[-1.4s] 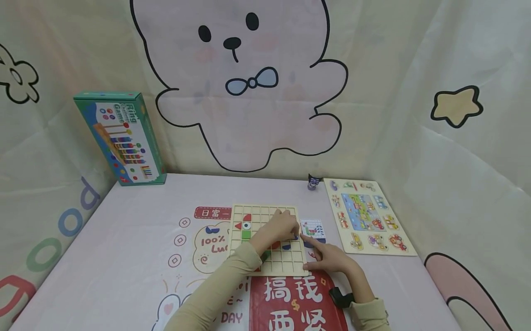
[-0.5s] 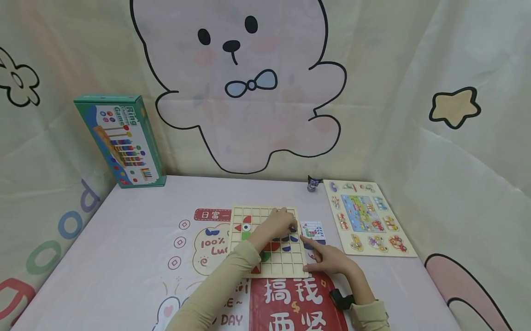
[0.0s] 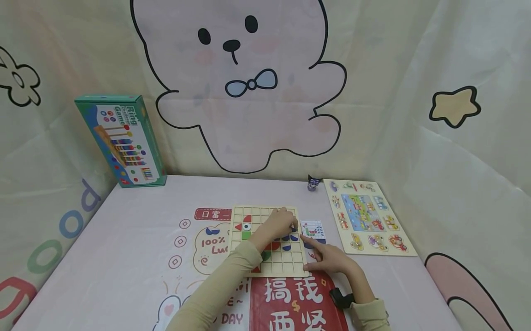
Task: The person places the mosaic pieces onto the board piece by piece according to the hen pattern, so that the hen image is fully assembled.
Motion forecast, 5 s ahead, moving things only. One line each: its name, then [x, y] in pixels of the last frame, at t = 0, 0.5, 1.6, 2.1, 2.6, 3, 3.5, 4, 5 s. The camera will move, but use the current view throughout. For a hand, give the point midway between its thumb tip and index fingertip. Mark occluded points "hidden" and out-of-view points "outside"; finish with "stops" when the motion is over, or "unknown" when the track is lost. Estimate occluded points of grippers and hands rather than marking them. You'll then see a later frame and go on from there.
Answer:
blue half-round mosaic piece: [208, 232] [208, 232] [208, 232] [208, 232] [207, 232] [205, 232] [204, 233] [207, 231] [240, 245]
left hand: [299, 230] [299, 230] [283, 232] [255, 229] [228, 232] [214, 235] [208, 236] [213, 236] [246, 249]

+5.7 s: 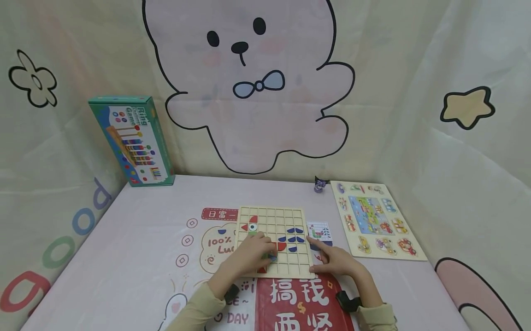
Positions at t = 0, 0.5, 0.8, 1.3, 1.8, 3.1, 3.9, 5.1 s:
blue half-round mosaic piece: [272, 257] [289, 249] [298, 246] [303, 247] stops
left hand: [279, 262] [296, 255] [305, 252] [309, 250] [309, 250] [294, 245] [250, 235] [229, 234]

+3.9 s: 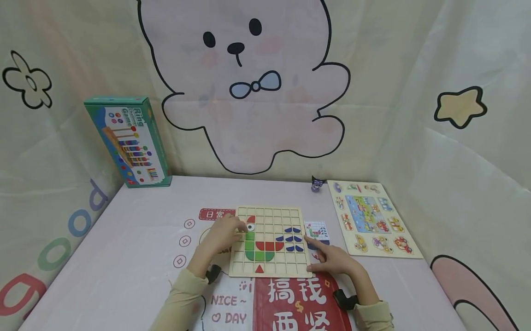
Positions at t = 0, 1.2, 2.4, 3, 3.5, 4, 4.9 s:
blue half-round mosaic piece: hidden [221, 231] [263, 246] [283, 253] [298, 257] stops
left hand: [248, 235] [226, 234] [267, 250] [291, 259] [305, 261] [306, 260] [306, 254]

